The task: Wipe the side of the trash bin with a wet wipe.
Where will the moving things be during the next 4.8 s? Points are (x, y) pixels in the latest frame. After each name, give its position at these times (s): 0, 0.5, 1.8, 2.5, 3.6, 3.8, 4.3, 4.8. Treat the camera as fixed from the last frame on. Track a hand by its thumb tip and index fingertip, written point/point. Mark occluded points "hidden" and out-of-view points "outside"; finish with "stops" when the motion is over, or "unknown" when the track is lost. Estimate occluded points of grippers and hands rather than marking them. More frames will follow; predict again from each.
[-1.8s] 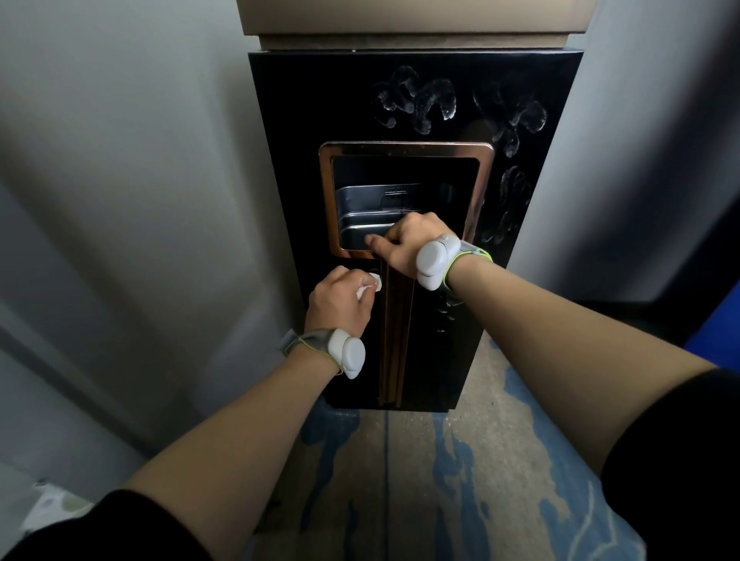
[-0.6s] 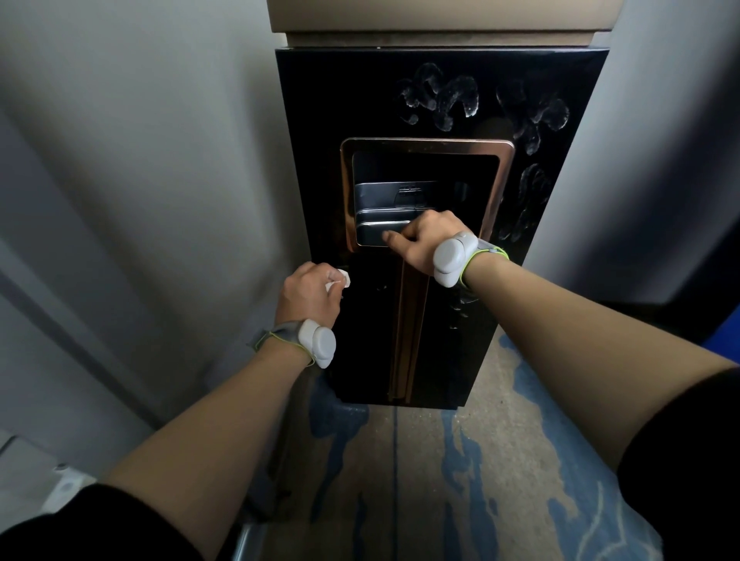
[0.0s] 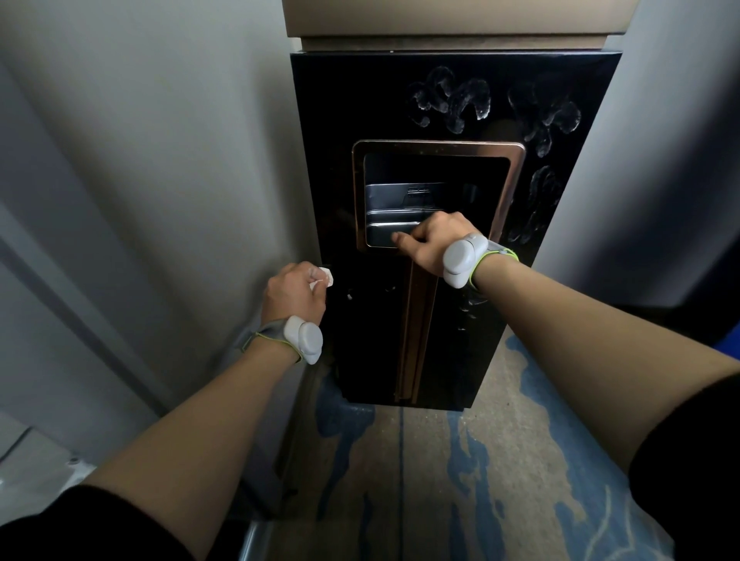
white wet wipe: (324, 278) (381, 283) (376, 287) (351, 286) (367, 294) (386, 299) (391, 302) (370, 299)
left hand: (321, 283)/(324, 281) (381, 290)/(382, 292) (372, 292)/(376, 292) (347, 292)/(352, 292) (366, 302)/(367, 303) (386, 305)/(385, 307) (389, 305)/(390, 306) (366, 303)/(370, 303)

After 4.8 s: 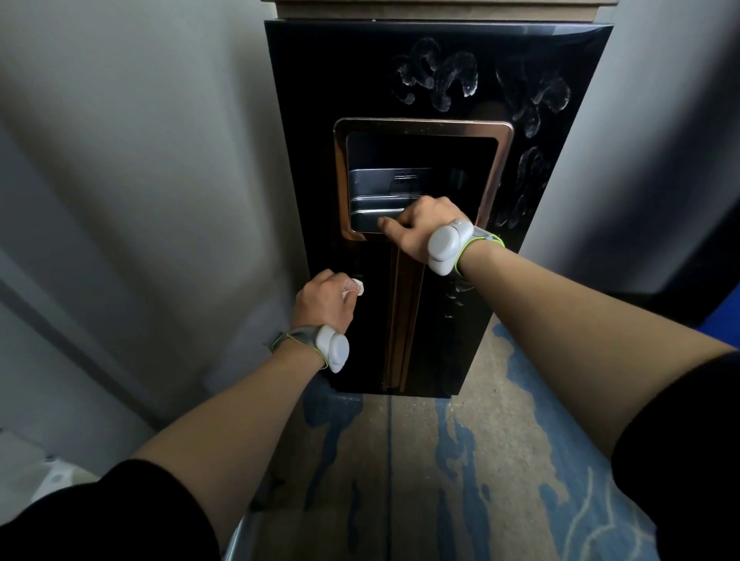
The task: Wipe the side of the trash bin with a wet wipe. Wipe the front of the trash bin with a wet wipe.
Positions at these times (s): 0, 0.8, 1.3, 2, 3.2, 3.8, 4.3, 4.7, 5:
white wet wipe: (356, 287) (323, 280) (307, 275) (329, 201) (424, 169) (408, 97) (381, 90) (379, 84) (382, 72)
left hand: (352, 291)/(356, 291) (320, 288)/(325, 285) (304, 282)/(307, 278) (323, 206)/(325, 190) (409, 224)/(413, 211) (408, 233)/(411, 230) (408, 229)/(412, 235) (411, 231)/(412, 231) (409, 231)/(407, 236)
right hand: (379, 218)/(408, 239) (380, 218)/(407, 239) (381, 218)/(413, 240) (380, 216)/(386, 225) (429, 169)/(426, 153) (416, 100)/(416, 85) (386, 95)/(394, 86) (380, 85)/(392, 92) (383, 76)/(396, 86)

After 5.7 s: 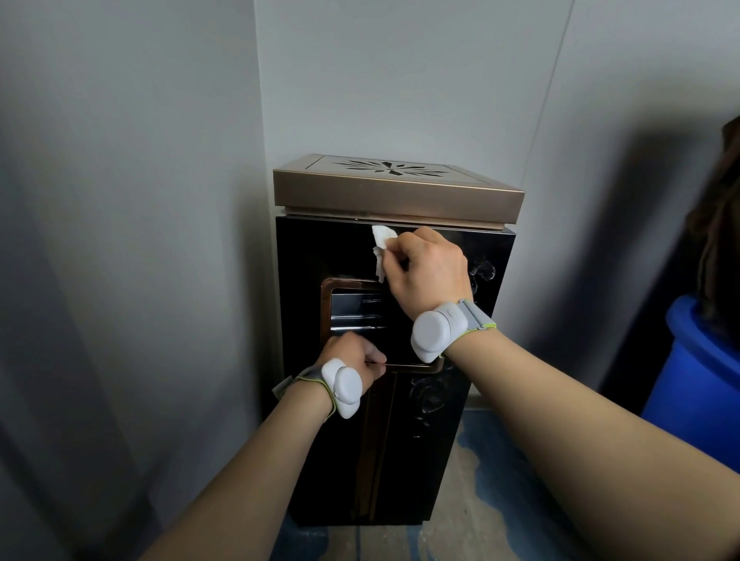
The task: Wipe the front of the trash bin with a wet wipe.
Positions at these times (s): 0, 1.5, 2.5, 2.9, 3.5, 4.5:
white wet wipe: (383, 244) (366, 263) (398, 261) (416, 262) (409, 251) (445, 248)
right hand: (387, 248)/(394, 253) (366, 269)/(378, 275) (402, 270)/(408, 275) (419, 272)/(424, 280) (409, 255)/(423, 264) (449, 257)/(453, 262)

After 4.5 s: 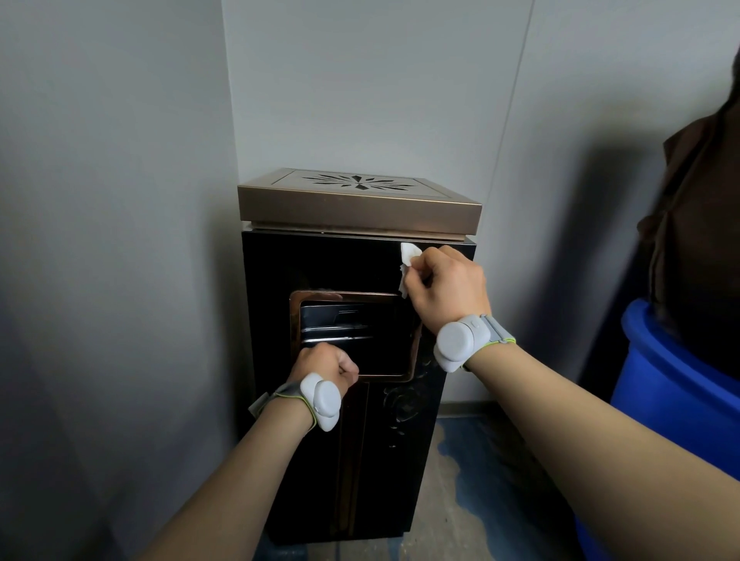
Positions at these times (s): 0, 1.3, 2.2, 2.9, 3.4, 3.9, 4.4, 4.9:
white wet wipe: (409, 259) (362, 271) (411, 281) (428, 278) (422, 267) (445, 262) (468, 263) (409, 277)
left hand: (352, 373)/(359, 375) (359, 368)/(355, 368) (376, 370)/(379, 372) stops
right hand: (413, 267)/(418, 273) (367, 280)/(376, 282) (416, 293)/(424, 298) (432, 291)/(441, 296) (426, 276)/(433, 281) (448, 270)/(455, 278) (469, 273)/(476, 280) (414, 285)/(421, 287)

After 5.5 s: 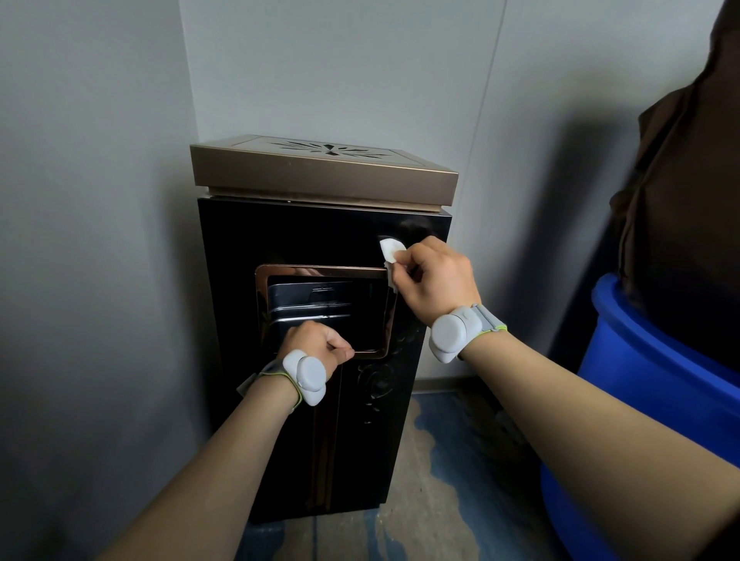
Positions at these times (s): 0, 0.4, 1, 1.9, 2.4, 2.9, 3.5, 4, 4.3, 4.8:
white wet wipe: (392, 253) (408, 256) (434, 255) (403, 270) (412, 270) (429, 270) (440, 271) (398, 288) (404, 287) (418, 288)
right hand: (399, 266)/(406, 269) (416, 268)/(423, 271) (438, 267)/(443, 273) (410, 279)/(416, 283) (419, 280)/(423, 285) (434, 282)/(438, 287) (444, 280)/(451, 286) (404, 295)/(409, 298) (409, 294)/(413, 298) (422, 296)/(425, 301)

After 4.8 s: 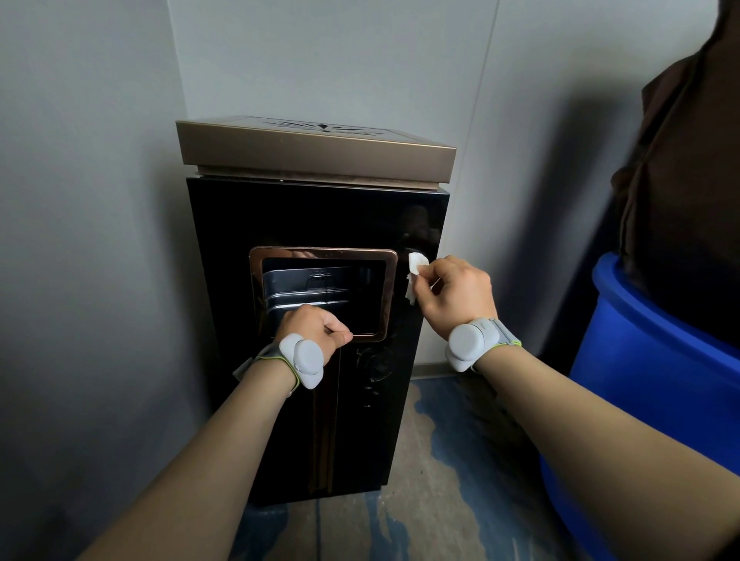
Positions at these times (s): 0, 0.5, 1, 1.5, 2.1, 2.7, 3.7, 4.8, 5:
white wet wipe: (416, 268) (431, 267) (404, 289) (398, 284) (398, 283) (415, 288) (389, 299) (419, 301) (424, 302)
right hand: (420, 277)/(423, 282) (434, 276)/(439, 285) (408, 298)/(409, 297) (402, 289)/(403, 288) (404, 289)/(404, 289) (421, 294)/(421, 294) (392, 306)/(392, 302) (420, 310)/(423, 316) (427, 312)/(430, 319)

